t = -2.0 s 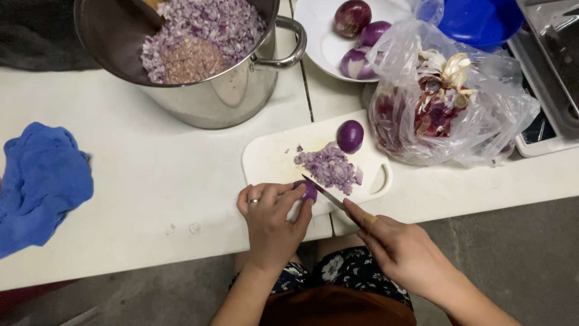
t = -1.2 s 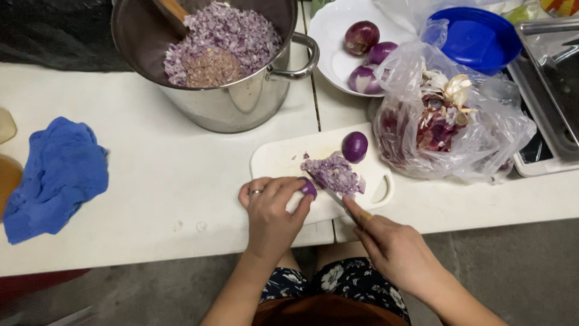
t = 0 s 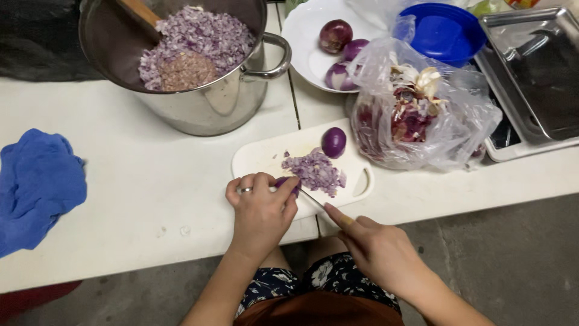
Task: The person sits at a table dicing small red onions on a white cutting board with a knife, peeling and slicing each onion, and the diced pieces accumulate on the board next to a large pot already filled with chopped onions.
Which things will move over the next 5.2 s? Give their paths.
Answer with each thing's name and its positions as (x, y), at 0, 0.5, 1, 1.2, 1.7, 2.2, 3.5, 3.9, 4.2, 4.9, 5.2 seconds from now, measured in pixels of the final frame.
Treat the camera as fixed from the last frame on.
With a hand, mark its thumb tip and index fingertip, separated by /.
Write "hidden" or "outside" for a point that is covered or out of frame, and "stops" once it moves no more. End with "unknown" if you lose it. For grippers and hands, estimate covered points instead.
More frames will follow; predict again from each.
small kitchen knife: (323, 208) (335, 204) (321, 206) (318, 204) (325, 207) (317, 202) (321, 202) (319, 203) (314, 203) (339, 210) (328, 201)
left hand: (294, 196)/(296, 180) (295, 195)/(286, 181) (299, 200)/(294, 187) (298, 199)/(293, 188) (300, 199)/(293, 190) (298, 197)/(291, 188) (299, 194)/(286, 184) (299, 195)/(289, 188) (298, 193)/(289, 185) (278, 194)/(284, 170) (278, 187)/(286, 168)
right hand: (344, 239)/(327, 202) (349, 234)/(339, 197) (343, 239)/(323, 199) (336, 234)/(319, 195) (346, 240)/(325, 198) (336, 232)/(319, 196) (341, 232)/(321, 191) (343, 233)/(320, 195) (332, 229)/(314, 191) (356, 236)/(343, 204) (338, 223)/(327, 192)

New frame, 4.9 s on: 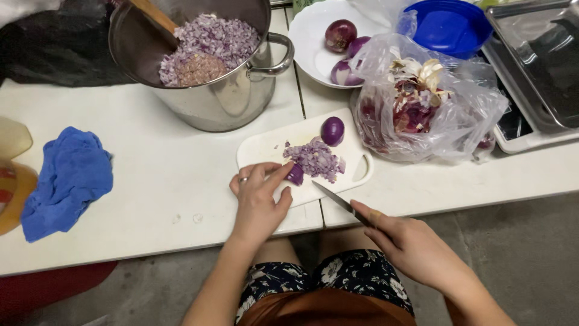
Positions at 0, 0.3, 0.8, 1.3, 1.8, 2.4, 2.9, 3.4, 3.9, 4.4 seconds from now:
small kitchen knife: (346, 206) (336, 197) (326, 190) (322, 192) (322, 192) (318, 185) (329, 183) (319, 186) (326, 190) (329, 193)
left hand: (287, 191)/(292, 167) (287, 184)/(295, 165) (288, 179)/(283, 168) (290, 181)/(285, 169) (294, 182)/(288, 168) (299, 181)/(296, 166) stops
right hand: (363, 232)/(350, 200) (346, 219)/(335, 188) (338, 211)/(329, 181) (331, 218)/(323, 185) (330, 217)/(323, 184) (328, 215)/(320, 180) (343, 215)/(330, 178) (329, 213)/(321, 178) (341, 220)/(327, 181) (338, 215)/(329, 183)

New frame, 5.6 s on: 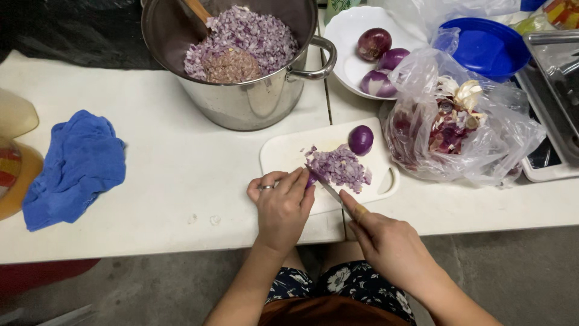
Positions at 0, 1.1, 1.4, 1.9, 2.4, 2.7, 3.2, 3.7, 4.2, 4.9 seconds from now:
small kitchen knife: (337, 197) (335, 197) (325, 189) (336, 192) (322, 190) (338, 201) (330, 193) (321, 192) (327, 192) (325, 196)
red onion wedge: (310, 179) (311, 179) (311, 177) (307, 174) (308, 175) (307, 173) (305, 170) (304, 172) stops
left hand: (313, 187)/(305, 172) (312, 186)/(307, 174) (311, 185)/(306, 173) (310, 183)/(301, 169) (310, 183)/(306, 172) (308, 181)/(303, 170) (306, 180)/(302, 170) stops
right hand: (351, 228)/(342, 190) (349, 229)/(338, 187) (333, 221)/(327, 185) (350, 223)/(342, 185) (331, 216)/(325, 181) (346, 220)/(337, 187) (341, 223)/(332, 186) (330, 216)/(324, 183) (340, 221)/(332, 185) (336, 221)/(328, 188)

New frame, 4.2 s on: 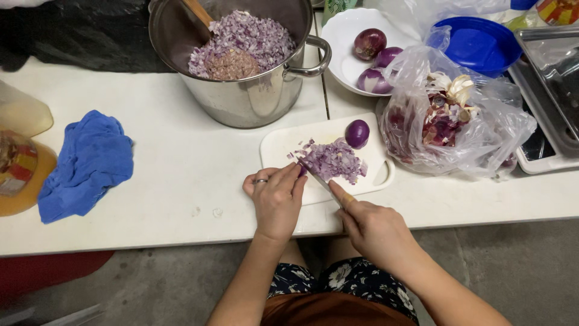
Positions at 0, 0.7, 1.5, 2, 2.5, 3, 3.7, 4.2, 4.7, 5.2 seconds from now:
small kitchen knife: (327, 187) (326, 193) (330, 191) (319, 186) (336, 199) (321, 187) (326, 184) (309, 183) (321, 187) (309, 187)
red onion wedge: (301, 169) (303, 171) (300, 172) (303, 173) (301, 172) (300, 172) (298, 170) (296, 173) (291, 169) (289, 170)
left hand: (303, 177)/(298, 168) (304, 177)/(301, 172) (303, 179)/(297, 170) (303, 179)/(302, 175) (302, 177)/(297, 169) (301, 178)/(299, 173) (299, 177)/(295, 175) (296, 176)/(294, 177) (293, 177)/(286, 169) (287, 175)/(286, 171)
right hand: (340, 216)/(332, 181) (336, 217)/(329, 185) (343, 220)/(332, 183) (333, 216)/(324, 180) (346, 217)/(337, 185) (333, 218)/(324, 183) (337, 210)/(329, 177) (319, 211)/(312, 177) (334, 210)/(324, 179) (320, 206)/(311, 178)

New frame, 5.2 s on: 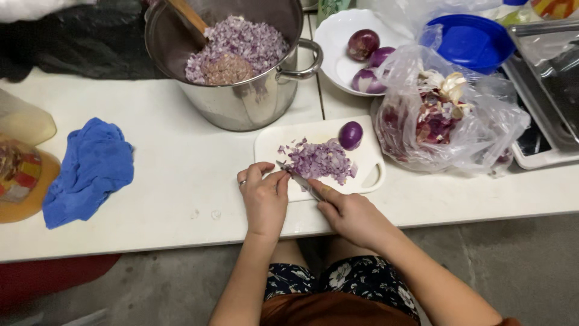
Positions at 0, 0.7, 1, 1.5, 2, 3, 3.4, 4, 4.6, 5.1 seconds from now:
small kitchen knife: (308, 187) (342, 179) (345, 179) (363, 181) (350, 187) (376, 163) (377, 175) (342, 186) (323, 203) (325, 210)
peeled red onion half: (350, 135) (350, 135) (350, 135) (350, 135) (350, 135) (340, 139) (330, 125) (269, 191) (283, 192) (286, 183)
pile of diced red onion: (320, 160) (313, 168) (307, 164) (317, 167) stops
left hand: (286, 176)/(285, 173) (284, 188)/(284, 172) (316, 186)/(337, 165) (287, 169)/(299, 143) (297, 170)/(310, 147) (336, 142)/(315, 134) (325, 133)/(311, 118) (276, 202)/(262, 178) (286, 202)/(279, 181) (290, 208)/(285, 186)
right hand: (320, 206)/(310, 179) (347, 194)/(355, 179) (346, 191)/(356, 174) (371, 199)/(371, 189) (370, 199)/(356, 199) (387, 186)/(381, 163) (388, 196)/(379, 174) (360, 200)/(352, 179) (337, 223)/(328, 194) (343, 231)/(330, 200)

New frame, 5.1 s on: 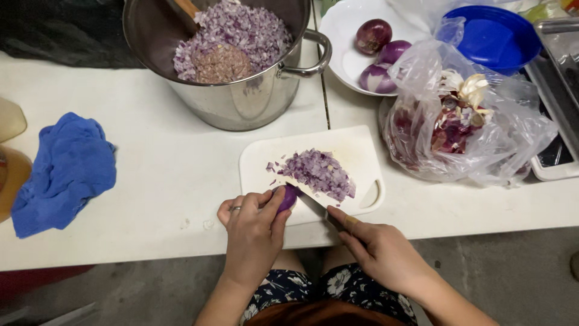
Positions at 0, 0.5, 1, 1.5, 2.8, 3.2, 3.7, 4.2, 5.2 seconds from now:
small kitchen knife: (325, 215) (330, 211) (324, 211) (319, 213) (314, 201) (318, 198) (314, 206) (328, 205) (331, 192)
peeled red onion half: (286, 197) (287, 197) (287, 195) (287, 194) (286, 183) (287, 184) (288, 185) (248, 150) (247, 139)
left hand: (288, 212)/(283, 190) (290, 211)/(287, 188) (291, 211)/(290, 188) (291, 211)/(289, 191) (290, 192)/(285, 182) (291, 193)/(286, 183) (292, 194)/(286, 185) (257, 155)/(248, 141) (282, 186)/(288, 165)
right hand: (343, 238)/(330, 204) (350, 237)/(337, 199) (342, 237)/(326, 201) (339, 242)/(322, 205) (325, 219)/(313, 188) (335, 223)/(321, 189) (329, 230)/(317, 197) (350, 226)/(331, 196) (347, 210)/(335, 184)

